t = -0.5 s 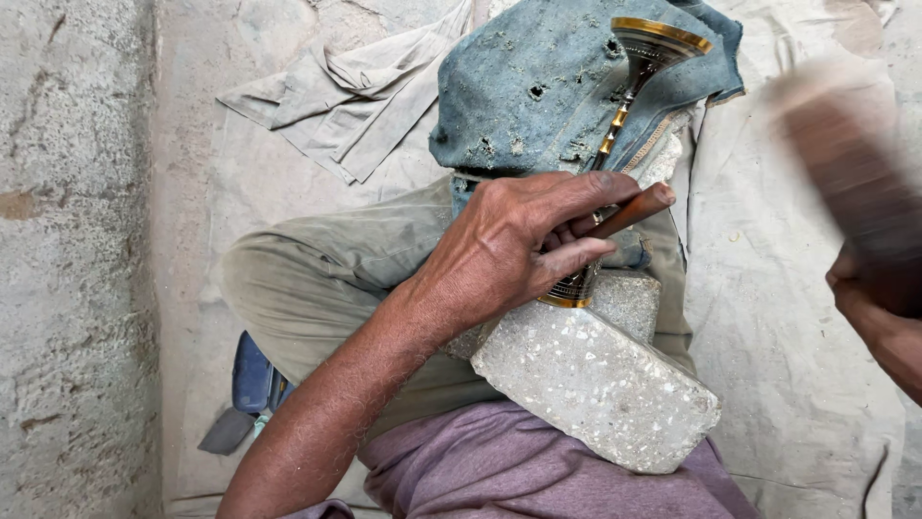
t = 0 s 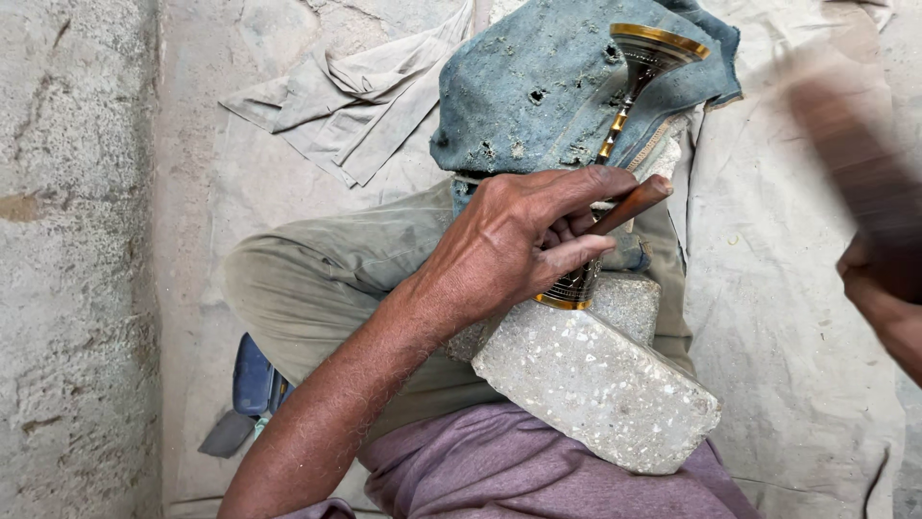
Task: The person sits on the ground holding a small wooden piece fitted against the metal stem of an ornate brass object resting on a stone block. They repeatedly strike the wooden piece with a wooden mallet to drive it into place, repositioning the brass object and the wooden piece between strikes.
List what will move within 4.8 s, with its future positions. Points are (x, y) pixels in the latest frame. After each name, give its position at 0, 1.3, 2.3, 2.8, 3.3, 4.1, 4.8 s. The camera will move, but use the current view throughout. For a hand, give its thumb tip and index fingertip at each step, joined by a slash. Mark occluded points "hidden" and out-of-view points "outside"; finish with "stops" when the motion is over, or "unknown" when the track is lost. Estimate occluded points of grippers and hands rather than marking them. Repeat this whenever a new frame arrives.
dark wooden mallet: (859, 170) (805, 207) (890, 331) (880, 152) (906, 242) (672, 234) (657, 220)
small wooden-handled chisel: (628, 208) (627, 206) (624, 204) (633, 213) (619, 207) (456, 272) (373, 305)
left hand: (606, 255)/(636, 177) (606, 254)/(636, 179) (609, 256)/(636, 179) (614, 263)/(637, 187) (597, 262)/(608, 185) outside/(729, 518) (380, 319)/(386, 292)
right hand: (859, 278)/(848, 257) (846, 257)/(859, 240) (868, 266)/(884, 265) (864, 288)/(863, 292) (826, 286)/(859, 254) (651, 293)/(649, 262) (634, 285)/(641, 251)

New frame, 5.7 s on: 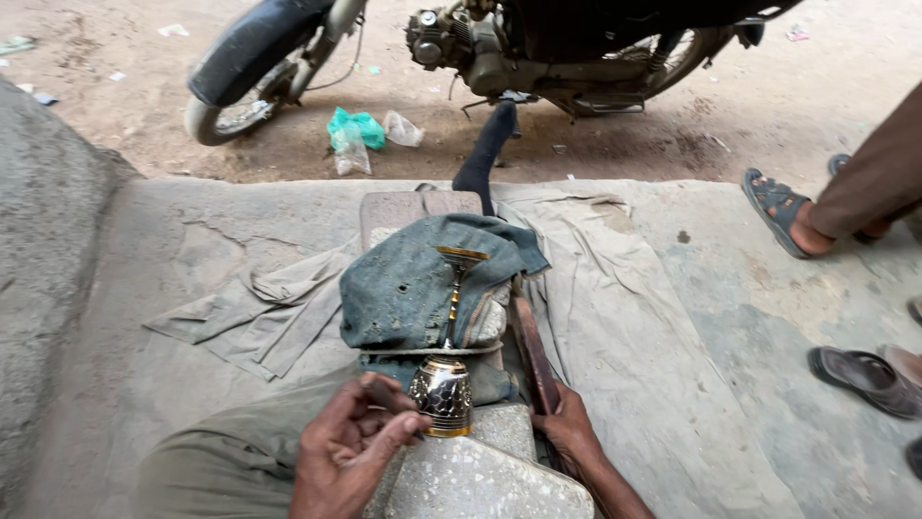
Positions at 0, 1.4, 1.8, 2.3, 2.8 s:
dark wooden mallet: (536, 358) (610, 388) (582, 348) (557, 384) (586, 332)
small wooden-handled chisel: (386, 404) (453, 388) (459, 392) (450, 399) (455, 391)
left hand: (405, 416)/(398, 387) (462, 416)/(455, 369) (459, 417)/(450, 372) (456, 420)/(441, 379) (458, 416)/(446, 372)
right hand: (522, 412)/(524, 382) (583, 429)/(586, 394) (618, 410)/(608, 382) (617, 401)/(602, 377) (617, 389)/(601, 369)

